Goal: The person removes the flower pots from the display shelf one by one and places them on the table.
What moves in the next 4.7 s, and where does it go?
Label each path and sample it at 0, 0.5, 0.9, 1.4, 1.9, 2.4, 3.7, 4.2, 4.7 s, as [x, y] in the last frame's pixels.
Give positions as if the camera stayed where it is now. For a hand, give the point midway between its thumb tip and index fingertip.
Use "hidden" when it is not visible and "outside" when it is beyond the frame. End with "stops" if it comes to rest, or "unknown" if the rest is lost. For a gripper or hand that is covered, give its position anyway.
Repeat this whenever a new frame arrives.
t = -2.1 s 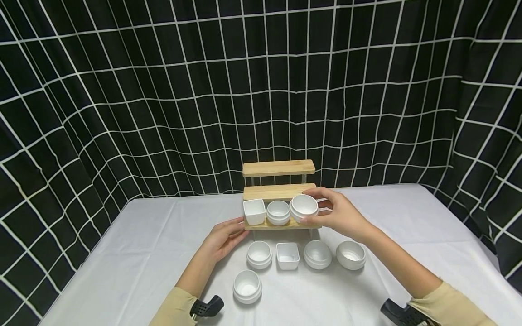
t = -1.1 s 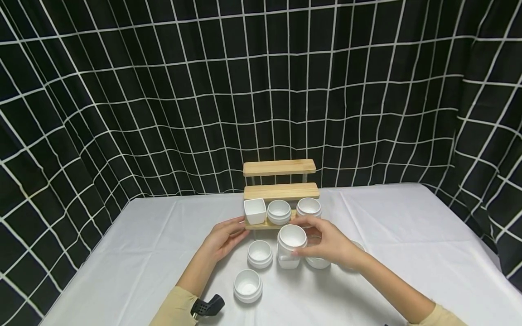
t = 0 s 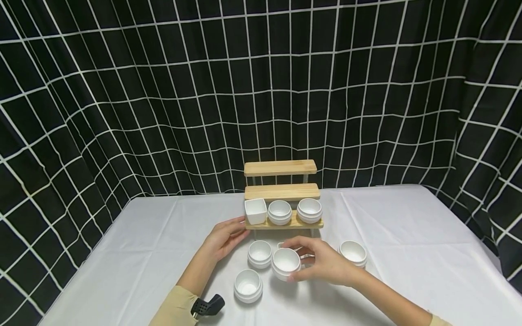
round white ceramic pot: [285, 264] [284, 268] [281, 276] [281, 282] stops
right hand: [294, 253] [292, 257] [290, 265] [290, 272] [290, 276] [291, 273] [294, 256] [292, 246] [290, 233]

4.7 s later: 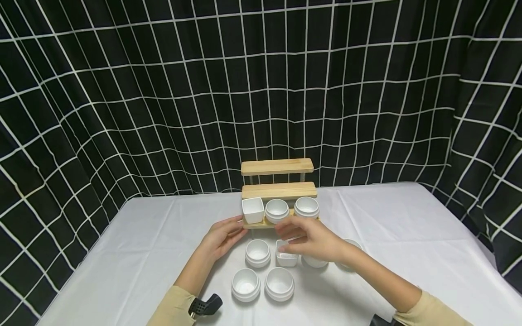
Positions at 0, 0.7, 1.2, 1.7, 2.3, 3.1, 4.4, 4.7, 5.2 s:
right hand: [287, 232] [281, 213] [274, 203] [270, 197] [266, 193] [266, 200] [265, 204] [265, 203] [265, 199]

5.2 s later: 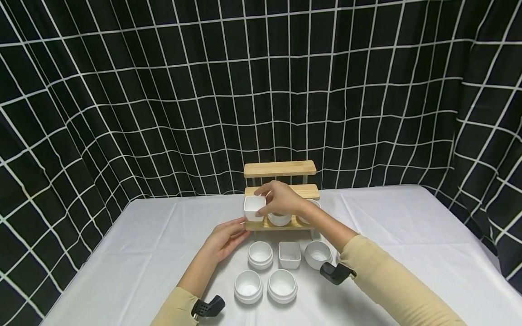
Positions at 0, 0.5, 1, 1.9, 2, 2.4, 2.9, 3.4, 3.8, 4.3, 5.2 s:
square white ceramic pot: [254, 208] [256, 202] [259, 202] [268, 207] [270, 207] [280, 211] [288, 221] [297, 229] [304, 242] [309, 255] [314, 270]
right hand: [268, 201] [269, 197] [270, 196] [280, 201] [281, 202] [291, 205] [298, 214] [306, 222] [312, 233] [317, 246] [321, 259]

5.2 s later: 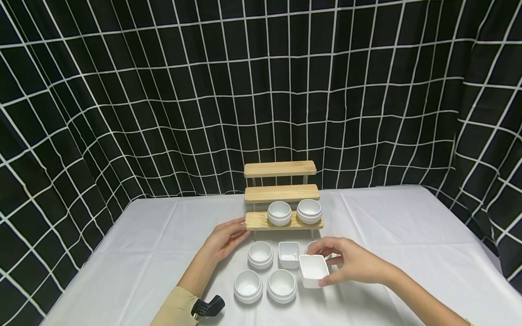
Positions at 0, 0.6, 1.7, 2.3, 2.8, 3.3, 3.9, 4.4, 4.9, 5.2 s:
square white ceramic pot: [314, 270] [314, 279] [314, 283] stops
right hand: [321, 259] [321, 268] [322, 273] [323, 270] [325, 260] [326, 251] [320, 236] [312, 220] [300, 209] [295, 205]

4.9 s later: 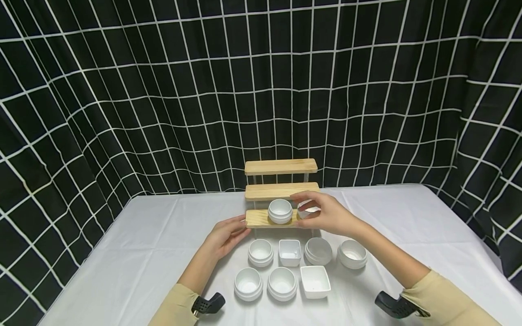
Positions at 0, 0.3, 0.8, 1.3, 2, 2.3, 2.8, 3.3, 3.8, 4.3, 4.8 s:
round white ceramic pot: [280, 211] [280, 211] [280, 211] [280, 211] [276, 212] [276, 212] [275, 212] [274, 213] [275, 209] [282, 209] [292, 213]
right hand: [301, 207] [296, 203] [291, 199] [289, 200] [288, 203] [285, 205] [282, 206] [280, 205] [281, 201] [288, 201] [298, 206]

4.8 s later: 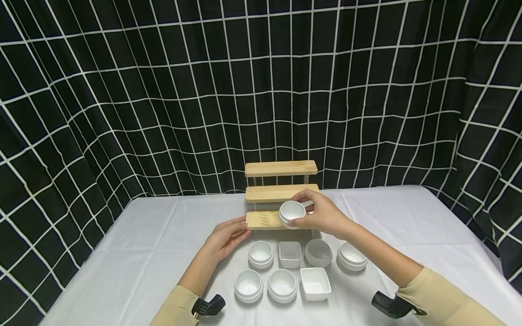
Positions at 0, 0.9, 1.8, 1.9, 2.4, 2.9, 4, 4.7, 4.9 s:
round white ceramic pot: [292, 215] [319, 228] [340, 249] [342, 253] [346, 266] [349, 278] [347, 284] stops
right hand: [299, 207] [323, 220] [340, 239] [342, 241] [347, 253] [349, 264] [347, 268] [349, 262] [349, 257]

